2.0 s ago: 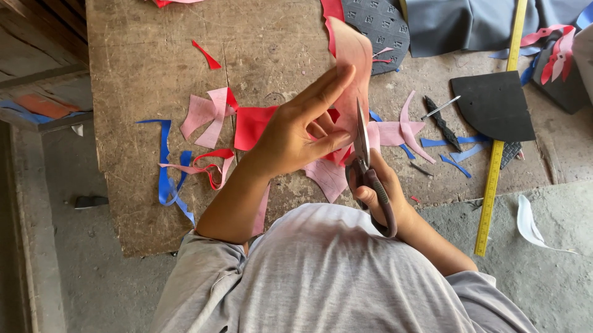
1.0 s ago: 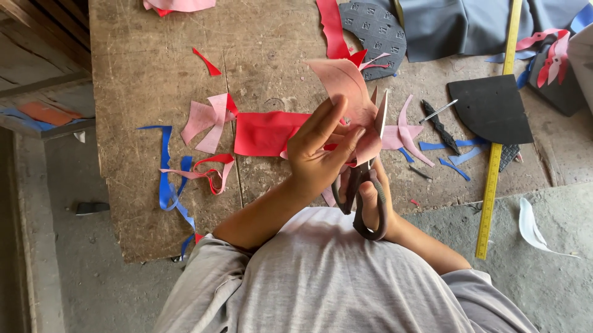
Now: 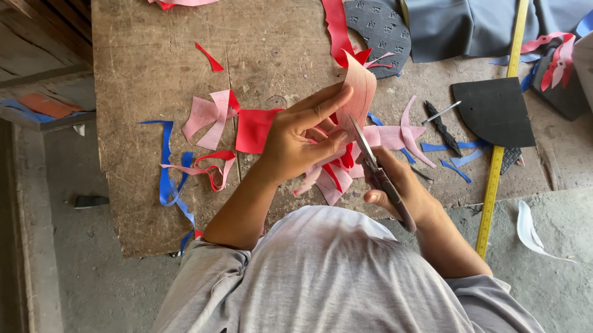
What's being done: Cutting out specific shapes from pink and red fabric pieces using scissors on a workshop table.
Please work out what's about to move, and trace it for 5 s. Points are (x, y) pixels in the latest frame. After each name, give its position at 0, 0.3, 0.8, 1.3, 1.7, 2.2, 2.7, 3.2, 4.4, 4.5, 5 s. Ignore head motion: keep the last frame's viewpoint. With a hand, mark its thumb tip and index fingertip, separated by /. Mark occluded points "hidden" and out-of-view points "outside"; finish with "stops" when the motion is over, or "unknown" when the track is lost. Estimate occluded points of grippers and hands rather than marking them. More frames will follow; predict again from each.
large dark-handled scissors: (374, 168) (374, 167) (374, 166) (369, 166) (375, 163) (380, 164) (405, 149) (419, 135) (398, 157) (402, 154) (359, 170)
small pink bow-shaped fabric piece: (358, 97) (362, 95) (359, 99) (355, 93) (365, 104) (369, 119) (366, 125) (368, 153) (358, 160) (358, 158) (321, 111)
left hand: (341, 133)/(346, 94) (344, 135)/(350, 93) (347, 126)/(349, 96) (350, 131)/(340, 91) (350, 138)/(355, 100) (348, 152)/(364, 114) (354, 149)/(359, 102) (356, 159)/(368, 143) (352, 155)/(362, 159) (354, 155)/(361, 150) (344, 131)/(332, 109)
right hand: (364, 201)/(359, 161) (364, 201)/(361, 161) (365, 201)/(357, 168) (366, 195)/(346, 160) (367, 189)/(353, 161) (371, 186)/(363, 163) (397, 162)/(377, 148) (377, 160)/(397, 135) (364, 163)/(387, 140) (364, 159)/(391, 136) (341, 183)/(337, 151)

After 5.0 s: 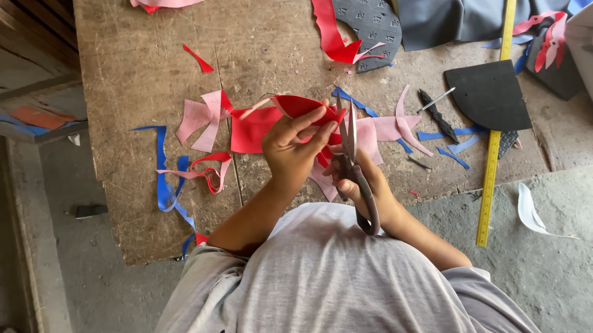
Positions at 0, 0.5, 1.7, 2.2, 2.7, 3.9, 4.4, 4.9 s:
large dark-handled scissors: (353, 166) (354, 164) (417, 126) (410, 138) (409, 137) (385, 153) (362, 156) (352, 159)
small pink bow-shaped fabric piece: (310, 110) (321, 112) (369, 138) (348, 131) (359, 143) (349, 149) (317, 110) (321, 107)
left hand: (335, 128)/(322, 107) (343, 127)/(333, 110) (355, 143)/(351, 127) (346, 146)/(340, 106) (356, 156)/(359, 134) (341, 140)/(350, 149) (341, 128)/(333, 115) (346, 127)/(341, 115)
right hand: (335, 181)/(330, 149) (340, 176)/(336, 157) (379, 141)/(401, 117) (369, 142)/(396, 119) (364, 147)/(392, 120) (359, 153)/(377, 133) (349, 168)/(348, 144) (337, 177)/(339, 152)

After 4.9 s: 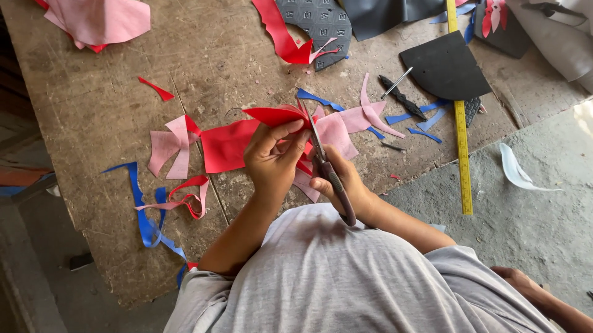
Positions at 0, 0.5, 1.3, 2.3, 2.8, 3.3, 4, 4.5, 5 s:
large dark-handled scissors: (322, 161) (342, 159) (394, 122) (441, 94) (404, 113) (359, 147) (337, 178) (337, 183) (331, 189)
small pink bow-shaped fabric piece: (280, 117) (307, 120) (342, 143) (454, 53) (442, 57) stops
small red bow-shaped fabric piece: hidden hidden hidden (436, 43) (425, 52) stops
pink and red fabric with traced outlines: (272, 148) (272, 148) (272, 148) (277, 152) (256, 135) (241, 148) (258, 113) (248, 110) (239, 117)
thin curved red fabric scrap: hidden hidden hidden (304, 170) (309, 184) (313, 192) stops
left hand: (306, 132)/(298, 122) (327, 130)/(306, 104) (370, 148)/(363, 141) (270, 171)/(268, 145) (234, 136)/(226, 131) (275, 158)/(250, 143) (262, 131)/(195, 111) (260, 129)/(192, 104) (260, 135)/(187, 110)
right hand: (310, 182)/(309, 156) (335, 176)/(327, 157) (374, 145)/(379, 117) (426, 95)/(436, 88) (389, 124)/(391, 112) (347, 154)/(345, 145) (344, 200)/(321, 174) (344, 210)/(323, 182) (340, 217)/(317, 185)

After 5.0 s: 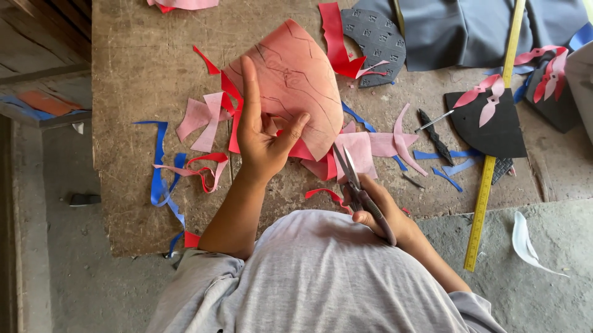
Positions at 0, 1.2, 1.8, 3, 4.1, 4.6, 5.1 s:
large dark-handled scissors: (356, 190) (361, 183) (362, 177) (363, 182) (270, 200) (292, 182) (332, 160)
pink and red fabric with traced outlines: (292, 88) (323, 94) (334, 102) (352, 129) (202, 161) (236, 139) (295, 105)
left hand: (303, 114)/(245, 66) (320, 121)/(280, 66) (334, 133)/(309, 68) (333, 169)/(351, 91) (236, 188)/(174, 170) (257, 168)/(198, 148) (306, 140)/(259, 98)
right hand: (359, 218)/(341, 183) (352, 211)/(346, 189) (353, 207)/(347, 183) (352, 216)/(346, 185) (283, 230)/(275, 212) (300, 216)/(280, 200) (332, 193)/(316, 182)

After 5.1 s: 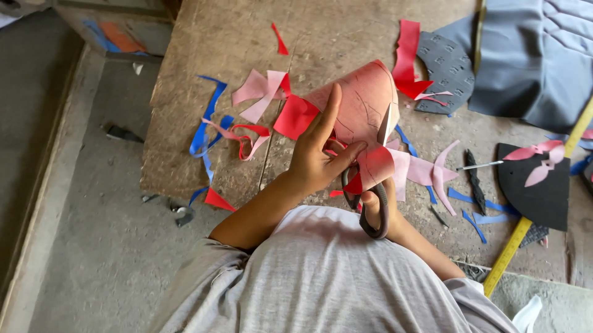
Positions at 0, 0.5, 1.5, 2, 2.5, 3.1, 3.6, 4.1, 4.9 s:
large dark-handled scissors: (374, 168) (388, 181) (417, 212) (464, 289) (479, 313) (482, 267) (470, 249) (457, 247) (456, 243)
pink and red fabric with traced outlines: (359, 106) (390, 111) (450, 154) (515, 231) (545, 267) (550, 215) (541, 203) (525, 188) (509, 170)
left hand: (358, 142)/(332, 89) (376, 132)/(365, 67) (414, 179)/(454, 131) (473, 232)/(525, 207) (499, 280)/(548, 233) (503, 232)/(560, 182) (480, 225)/(561, 184) (474, 212)/(542, 167) (467, 194)/(510, 140)
right hand: (366, 198)/(350, 184) (374, 205)/(370, 182) (398, 250)/(400, 214) (439, 298)/(452, 273) (462, 327)/(467, 285) (467, 288)/(455, 250) (444, 270)/(450, 238) (431, 275)/(441, 234) (436, 270)/(433, 231)

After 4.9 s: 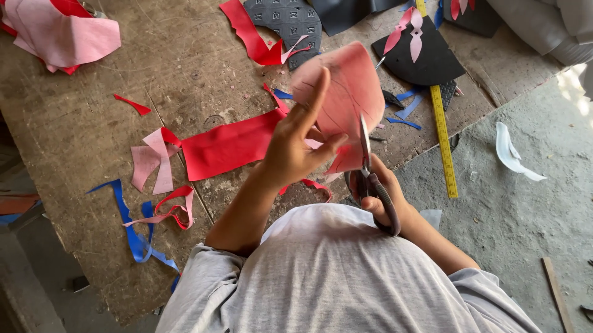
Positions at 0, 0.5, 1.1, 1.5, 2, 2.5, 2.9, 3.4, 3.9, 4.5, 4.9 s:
large dark-handled scissors: (367, 172) (366, 165) (353, 164) (353, 167) (355, 164) (359, 157) (352, 162) (345, 168) (343, 163) (348, 160) (352, 157)
pink and red fabric with traced outlines: (345, 94) (350, 100) (343, 92) (341, 104) (342, 92) (342, 92) (331, 83) (309, 84) (326, 89) (329, 89) (335, 96)
left hand: (340, 132)/(319, 76) (345, 146)/(336, 85) (335, 137)/(320, 76) (328, 146)/(322, 78) (334, 127)/(318, 83) (341, 122)/(314, 81) (324, 123)/(306, 73) (312, 129)/(300, 88) (328, 130)/(291, 88) (324, 132)/(300, 84) (327, 138)/(321, 95)
right hand: (365, 208)/(350, 174) (358, 198)/(350, 163) (348, 197)/(340, 167) (347, 207)/(342, 170) (352, 202)/(337, 162) (356, 188)/(338, 157) (349, 207)/(336, 155) (341, 216)/(330, 171) (348, 202)/(324, 157) (344, 196)/(330, 163) (346, 187)/(336, 155)

